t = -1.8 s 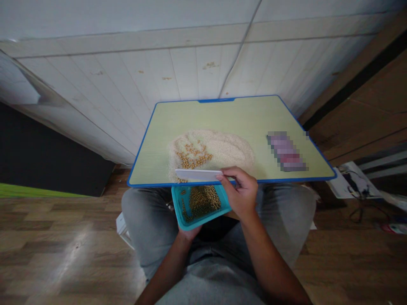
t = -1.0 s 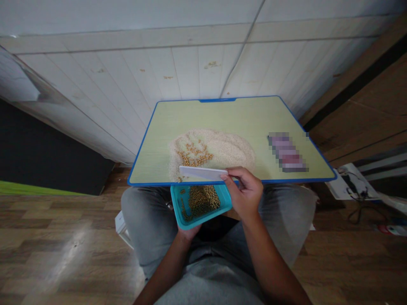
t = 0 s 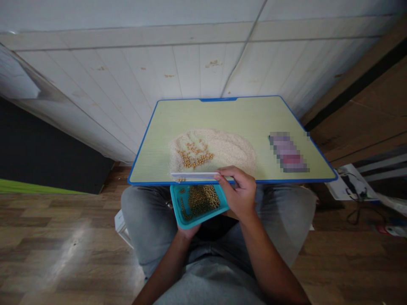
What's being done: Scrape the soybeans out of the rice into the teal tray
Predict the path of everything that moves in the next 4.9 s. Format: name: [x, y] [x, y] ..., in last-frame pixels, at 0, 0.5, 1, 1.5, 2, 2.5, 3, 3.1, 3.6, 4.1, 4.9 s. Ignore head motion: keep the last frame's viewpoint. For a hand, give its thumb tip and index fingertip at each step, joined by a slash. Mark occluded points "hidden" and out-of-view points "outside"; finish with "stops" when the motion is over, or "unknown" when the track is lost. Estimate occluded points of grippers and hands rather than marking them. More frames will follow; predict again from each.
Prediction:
white flat scraper: [195, 176] [192, 179] [192, 179] [195, 176] [204, 173] [208, 171] [203, 174] [203, 174] [208, 173] [213, 171] [203, 169]
right hand: [216, 175]/[213, 178] [214, 178]/[211, 182] [213, 178]/[211, 181] [216, 177]/[214, 180] [221, 177]/[220, 180] [225, 174]/[225, 176] [222, 176]/[221, 179] [221, 176]/[221, 180] [226, 175]/[226, 178] [229, 175]/[229, 177] [220, 175]/[219, 178]

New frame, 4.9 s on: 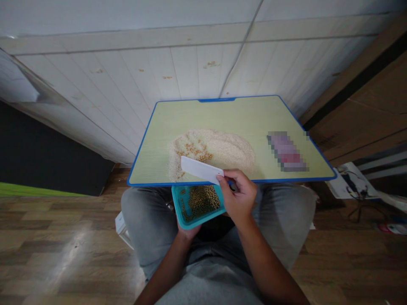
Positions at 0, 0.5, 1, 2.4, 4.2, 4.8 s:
white flat scraper: [202, 170] [197, 173] [198, 176] [193, 176] stops
right hand: [219, 175]/[218, 178] [215, 175]/[214, 178] [218, 178]/[217, 180] [215, 177]/[212, 181] stops

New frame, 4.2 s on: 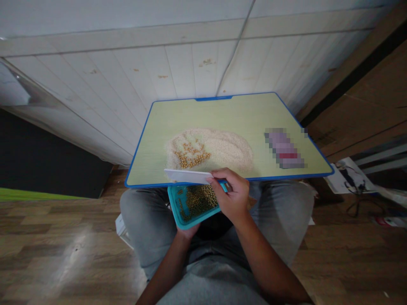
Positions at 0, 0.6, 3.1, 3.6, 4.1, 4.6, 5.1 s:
white flat scraper: [188, 176] [191, 175] [188, 176] [192, 176] [188, 176] [202, 174] [212, 173]
right hand: [209, 177]/[207, 181] [211, 177]/[209, 181] [208, 176]/[206, 181] [212, 178]/[210, 181] [209, 177]/[207, 181] [222, 177]/[222, 180] [227, 177]/[229, 178]

